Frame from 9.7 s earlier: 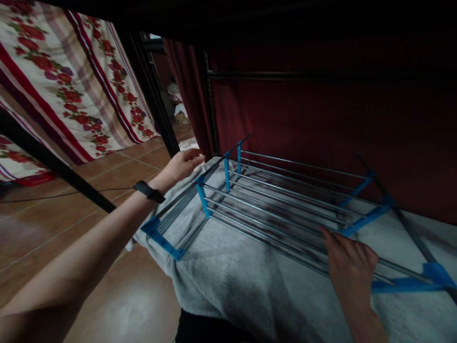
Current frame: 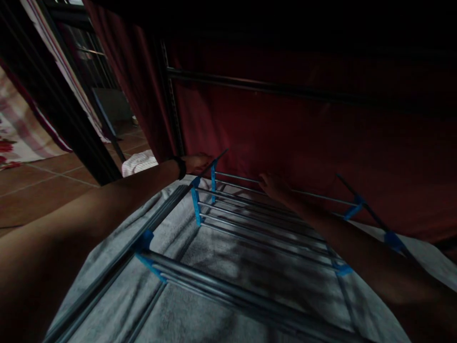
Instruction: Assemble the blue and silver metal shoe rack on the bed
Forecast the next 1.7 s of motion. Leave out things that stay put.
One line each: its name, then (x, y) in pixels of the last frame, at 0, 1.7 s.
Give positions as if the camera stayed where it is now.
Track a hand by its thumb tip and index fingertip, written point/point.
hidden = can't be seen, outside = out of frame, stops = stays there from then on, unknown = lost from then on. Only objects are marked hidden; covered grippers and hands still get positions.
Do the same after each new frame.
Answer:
blue and silver metal shoe rack: (257, 252) (263, 240)
left hand: (215, 159)/(216, 164) (223, 169)/(222, 169)

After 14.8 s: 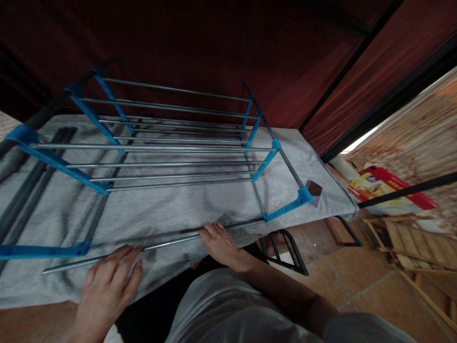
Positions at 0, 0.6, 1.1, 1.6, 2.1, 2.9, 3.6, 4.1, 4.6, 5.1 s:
blue and silver metal shoe rack: (175, 154) (175, 154) (175, 154) (175, 154) (175, 154) (200, 164) (200, 165) (199, 165) (196, 166) (193, 166)
silver metal rod: (166, 244) (167, 239) (168, 239) (168, 239) (170, 236) (196, 233) stops
right hand: (203, 240)/(202, 239) (205, 238)/(201, 237) (205, 237)/(201, 235) (205, 238)/(199, 236) (206, 236)/(200, 233) (269, 225)/(270, 218) (266, 224)/(268, 217) stops

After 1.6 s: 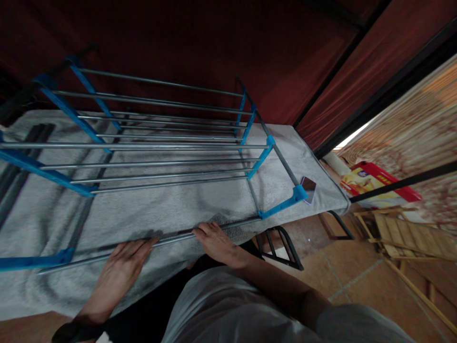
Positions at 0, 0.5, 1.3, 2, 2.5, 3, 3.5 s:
blue and silver metal shoe rack: (170, 152) (170, 152) (193, 162) (193, 164) (193, 164) (188, 165) (185, 165)
silver metal rod: (161, 241) (163, 238) (191, 234) stops
left hand: (148, 255)/(157, 242) (151, 253)/(160, 240) (160, 248)/(168, 240) (158, 246)/(166, 238) (53, 284)/(45, 281) (59, 269)/(62, 261) (61, 267)/(65, 263)
right hand: (199, 239)/(194, 237) (201, 236)/(195, 234) (264, 223)/(265, 215) (262, 222)/(264, 215) stops

